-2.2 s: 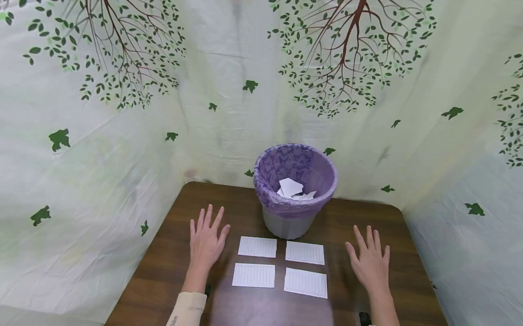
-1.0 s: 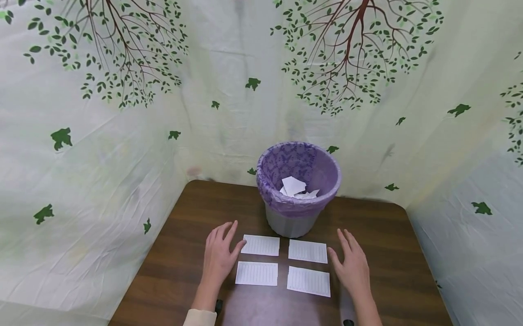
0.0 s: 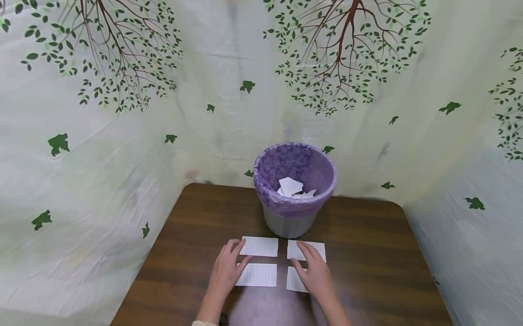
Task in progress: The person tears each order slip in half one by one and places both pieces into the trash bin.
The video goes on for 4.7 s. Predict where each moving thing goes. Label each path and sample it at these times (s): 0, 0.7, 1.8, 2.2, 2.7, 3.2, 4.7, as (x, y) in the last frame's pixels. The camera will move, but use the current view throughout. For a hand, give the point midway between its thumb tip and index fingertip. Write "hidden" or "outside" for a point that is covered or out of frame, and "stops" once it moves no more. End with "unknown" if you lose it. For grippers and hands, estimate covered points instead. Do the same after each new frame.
white lined order slip: (257, 275) (257, 275) (257, 275) (257, 275) (260, 274) (259, 276) (276, 273)
left hand: (241, 248) (246, 258) (250, 264) (250, 264) (250, 266) (249, 268) (264, 257)
right hand: (286, 250) (270, 259) (258, 266) (258, 266) (258, 266) (253, 268) (268, 259)

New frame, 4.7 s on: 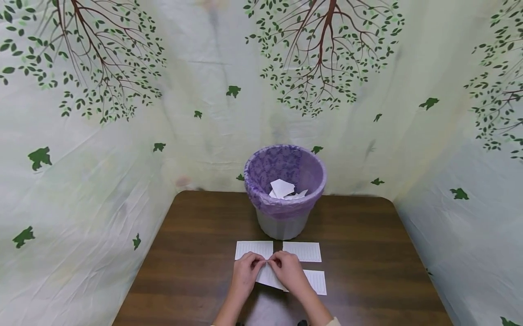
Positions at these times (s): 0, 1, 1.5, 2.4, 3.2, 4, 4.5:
white lined order slip: (268, 275) (286, 271) (288, 269) (293, 266) (302, 263) (304, 258) (298, 242)
left hand: (257, 260) (274, 258) (275, 260) (276, 260) (273, 263) (265, 244) (265, 223)
right hand: (262, 262) (278, 259) (281, 257) (285, 253) (295, 249) (296, 242) (292, 226)

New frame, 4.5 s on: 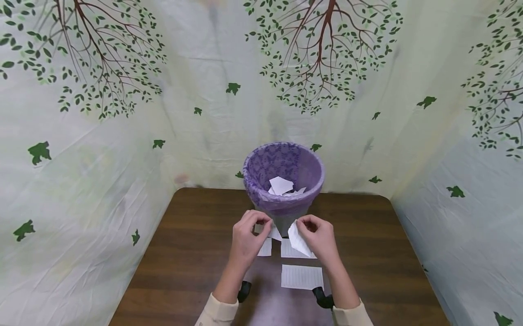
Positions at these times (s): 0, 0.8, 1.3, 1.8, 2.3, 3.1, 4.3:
white lined order slip: (297, 239) (299, 195) (296, 183) (292, 182) hidden hidden hidden
left hand: (263, 220) (264, 179) (265, 175) (268, 178) (269, 183) (269, 205) (279, 234)
right hand: (290, 223) (293, 181) (292, 171) (290, 170) (291, 170) (295, 194) (298, 235)

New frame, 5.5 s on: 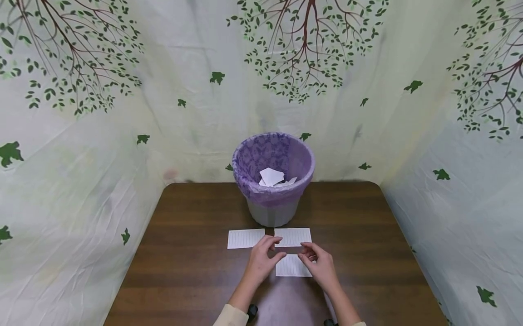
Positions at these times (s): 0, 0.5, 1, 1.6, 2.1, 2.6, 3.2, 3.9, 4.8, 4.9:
white lined order slip: (293, 266) (293, 266) (293, 266) (294, 269) (295, 269) (294, 270) (291, 268) (287, 259) (283, 248) (283, 248)
left hand: (277, 246) (278, 253) (281, 256) (282, 258) (283, 259) (284, 260) (282, 259) (278, 248) (276, 240) (276, 241)
right hand: (292, 250) (293, 255) (291, 256) (291, 258) (292, 262) (292, 262) (288, 260) (284, 249) (282, 238) (282, 237)

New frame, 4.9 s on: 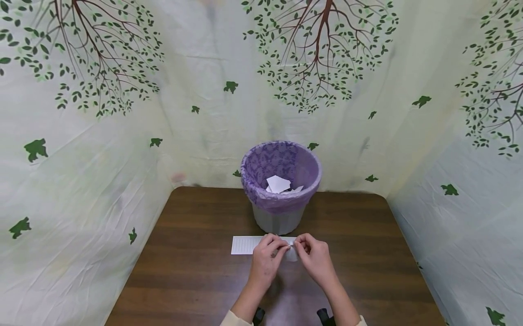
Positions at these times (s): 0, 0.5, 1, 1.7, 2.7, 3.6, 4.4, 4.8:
white lined order slip: (291, 253) (293, 240) (294, 233) (307, 239) (297, 213) (293, 187) hidden hidden
left hand: (282, 247) (280, 245) (276, 242) (262, 236) (263, 209) (261, 184) (262, 186) (260, 193)
right hand: (288, 244) (288, 241) (295, 239) (303, 240) (297, 214) (292, 187) (289, 190) (288, 194)

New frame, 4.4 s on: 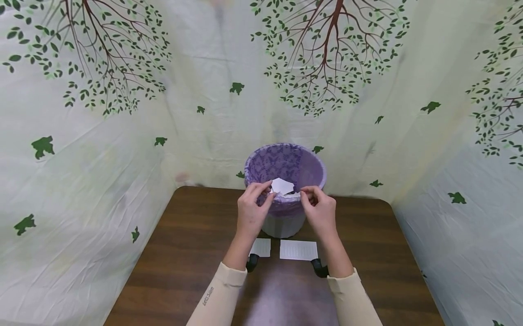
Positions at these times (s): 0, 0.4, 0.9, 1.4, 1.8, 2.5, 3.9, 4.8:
left hand: (266, 188) (264, 196) (257, 207) (247, 217) (244, 221) (242, 228) (243, 237) (244, 239)
right hand: (294, 193) (292, 198) (279, 211) (267, 221) (263, 224) (259, 231) (253, 238) (252, 239)

